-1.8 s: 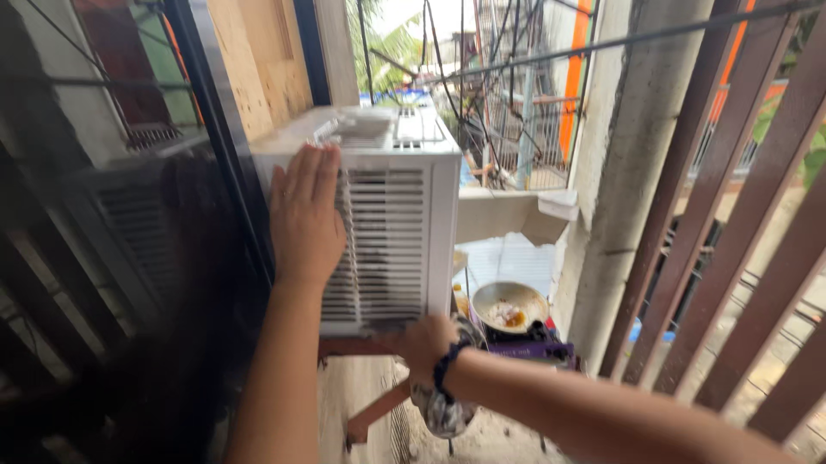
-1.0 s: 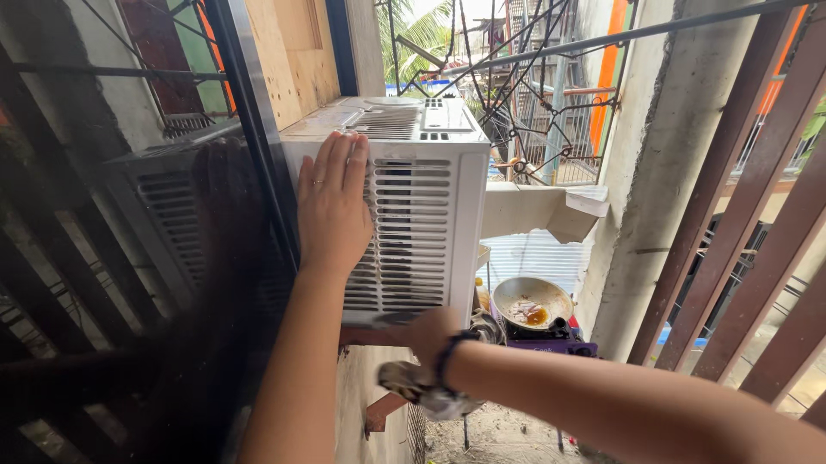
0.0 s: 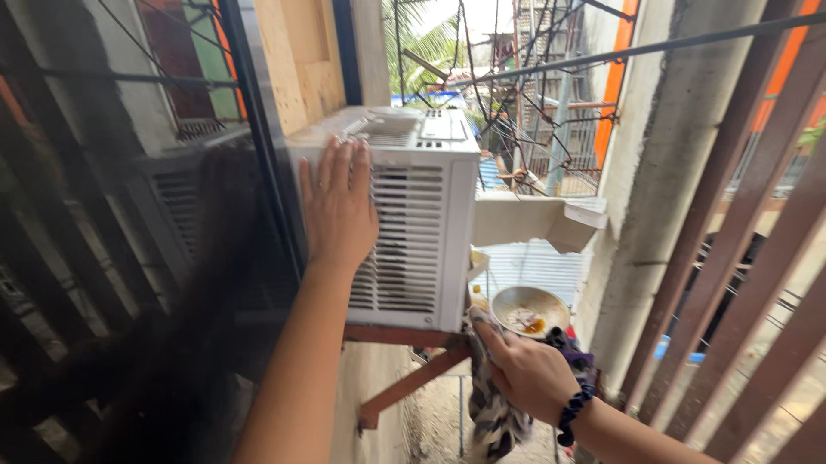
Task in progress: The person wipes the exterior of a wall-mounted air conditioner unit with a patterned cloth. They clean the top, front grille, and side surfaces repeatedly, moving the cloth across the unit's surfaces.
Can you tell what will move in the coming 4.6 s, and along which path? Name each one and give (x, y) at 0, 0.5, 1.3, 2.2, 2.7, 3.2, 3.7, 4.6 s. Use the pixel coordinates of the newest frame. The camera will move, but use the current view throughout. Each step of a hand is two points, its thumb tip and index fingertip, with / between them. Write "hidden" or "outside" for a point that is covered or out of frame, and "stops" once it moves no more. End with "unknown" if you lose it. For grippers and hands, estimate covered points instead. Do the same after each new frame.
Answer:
leopard-print cloth: (493, 400) (548, 389) (627, 374) (555, 390) (437, 316) (340, 232) (335, 212) (320, 191)
left hand: (365, 198)/(364, 144) (514, 401)/(510, 371) (542, 327)/(539, 318) (550, 414)/(538, 427) (506, 292)/(472, 262) (402, 242)/(357, 233) (375, 228)/(357, 201) (365, 211)/(350, 173)
right hand: (494, 369)/(483, 320) (602, 376)/(583, 330) (750, 350)/(744, 351) (559, 324)/(553, 325) (462, 384)/(441, 352) (468, 201)/(457, 164) (360, 183)/(365, 133) (420, 158)/(436, 140)

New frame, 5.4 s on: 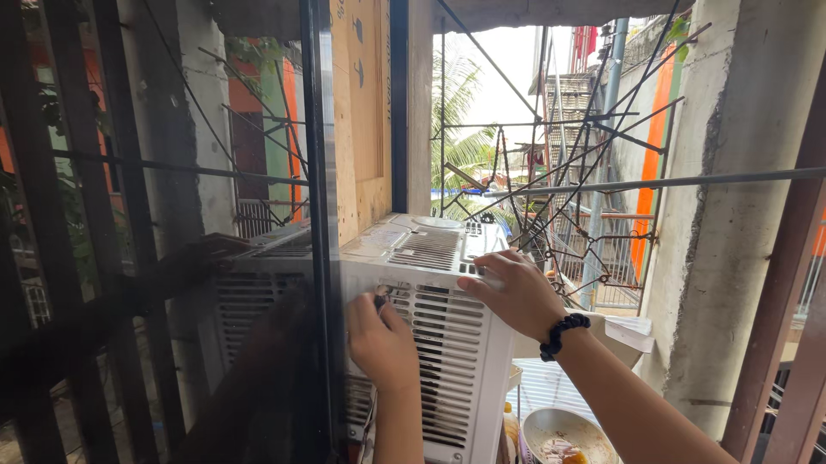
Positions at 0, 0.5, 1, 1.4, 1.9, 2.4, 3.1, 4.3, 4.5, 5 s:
leopard-print cloth: (381, 303) (379, 303) (385, 293) (412, 446) (410, 430) (425, 436) (507, 410) (407, 414) (415, 397) (403, 407)
left hand: (385, 304)/(381, 299) (378, 302)/(370, 296) (387, 300)/(374, 289) (390, 298)/(375, 293) (378, 298)/(366, 293) (433, 307)/(430, 304) (396, 338)/(384, 349) (384, 261)/(386, 267) (378, 269)/(384, 267) (371, 274)/(382, 271)
right hand: (462, 284)/(479, 267) (464, 286)/(479, 268) (464, 285)/(478, 267) (464, 285)/(478, 268) (465, 283)/(478, 269) (462, 282)/(475, 264) (558, 386)/(552, 362) (399, 324)/(390, 308) (449, 331)/(431, 308) (415, 329)/(406, 313)

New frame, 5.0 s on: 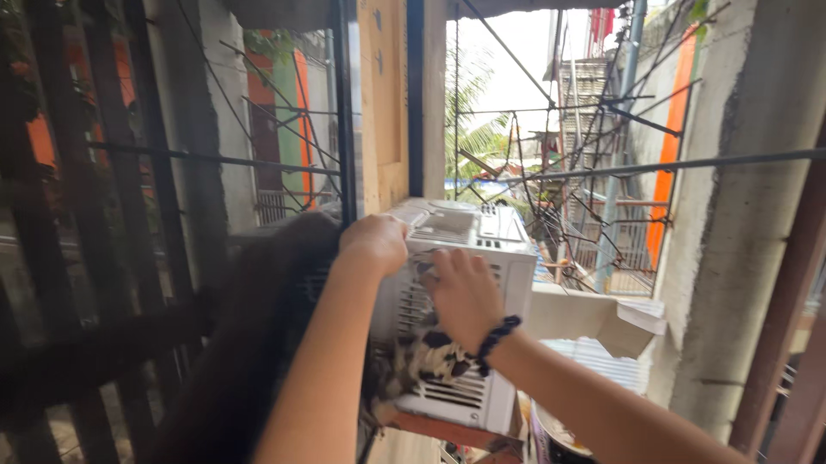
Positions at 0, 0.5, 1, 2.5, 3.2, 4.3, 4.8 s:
leopard-print cloth: (426, 361) (449, 372) (429, 385) (455, 352) (514, 345) (420, 402) (448, 390)
left hand: (393, 243)/(403, 241) (389, 245)/(401, 242) (386, 247)/(401, 242) (395, 244)/(395, 239) (395, 233)/(395, 227) stops
right hand: (436, 292)/(427, 278) (445, 291)/(423, 266) (439, 298)/(424, 269) (471, 303)/(454, 256) (531, 282)/(502, 256) (375, 291)/(375, 279) (400, 299)/(393, 281)

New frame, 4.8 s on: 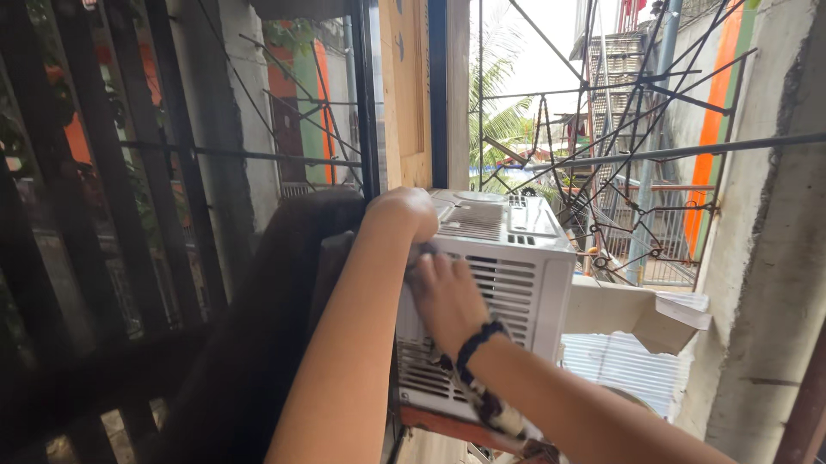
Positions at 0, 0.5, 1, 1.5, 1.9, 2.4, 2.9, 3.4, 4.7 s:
leopard-print cloth: (475, 389) (456, 409) (436, 420) (439, 447) (436, 445) (442, 455) (432, 461) (432, 451) (435, 429)
left hand: (413, 225)/(413, 221) (411, 223)/(412, 218) (412, 225)/(411, 222) (412, 227)/(411, 220) (413, 229)/(413, 221) (410, 233)/(424, 233) stops
right hand: (425, 295)/(417, 276) (424, 332)/(422, 324) (414, 350)/(413, 335) (418, 366)/(414, 353) (430, 341)/(423, 331) (437, 357)/(428, 343) (430, 362)/(418, 344) (411, 355)/(411, 338) (437, 348)/(420, 332)

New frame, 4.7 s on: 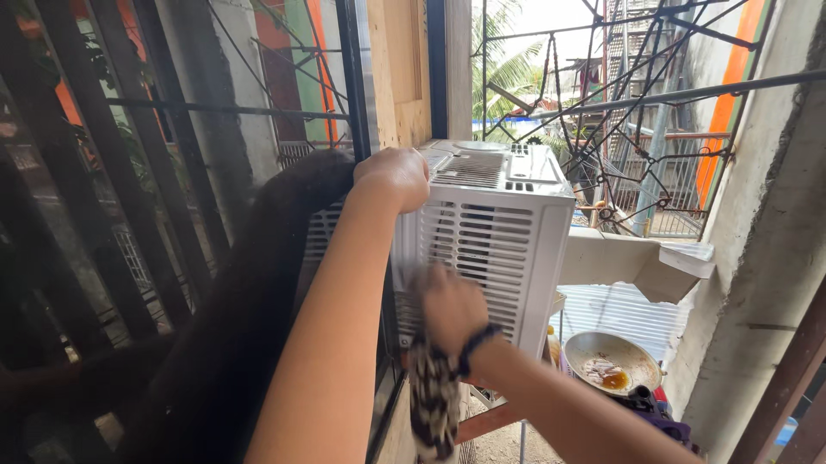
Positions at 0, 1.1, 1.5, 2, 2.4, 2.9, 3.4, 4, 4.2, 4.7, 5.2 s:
leopard-print cloth: (432, 380) (419, 398) (458, 391) (452, 402) (444, 417) (461, 400) (496, 415) (472, 412) (464, 401) (450, 399) (464, 408)
right hand: (435, 304)/(418, 288) (422, 325)/(412, 308) (469, 352)/(458, 326) (465, 340)/(444, 314) (412, 347)/(408, 320) (428, 344)/(421, 322) (469, 340)/(454, 316) (469, 341)/(441, 302) (422, 349)/(420, 306) (412, 354)/(413, 308) (415, 358)/(433, 309)

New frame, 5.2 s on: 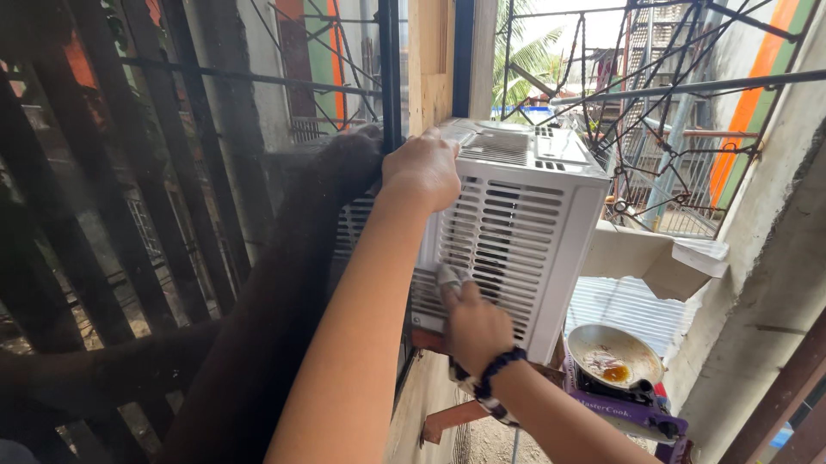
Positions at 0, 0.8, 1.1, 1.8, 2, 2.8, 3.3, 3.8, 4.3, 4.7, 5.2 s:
leopard-print cloth: (471, 384) (460, 378) (464, 380) (451, 374) (456, 379) (480, 380) (534, 383) (497, 371) (500, 380) (481, 380) (484, 387)
right hand: (423, 333)/(444, 285) (473, 310)/(467, 277) (441, 301)/(439, 280) (441, 312)/(431, 279) (467, 322)/(459, 288) (445, 305)/(441, 277) (516, 318)/(510, 285) (530, 327)/(517, 302) (525, 332)/(519, 308) (473, 329)/(469, 299) (476, 323)/(465, 296)

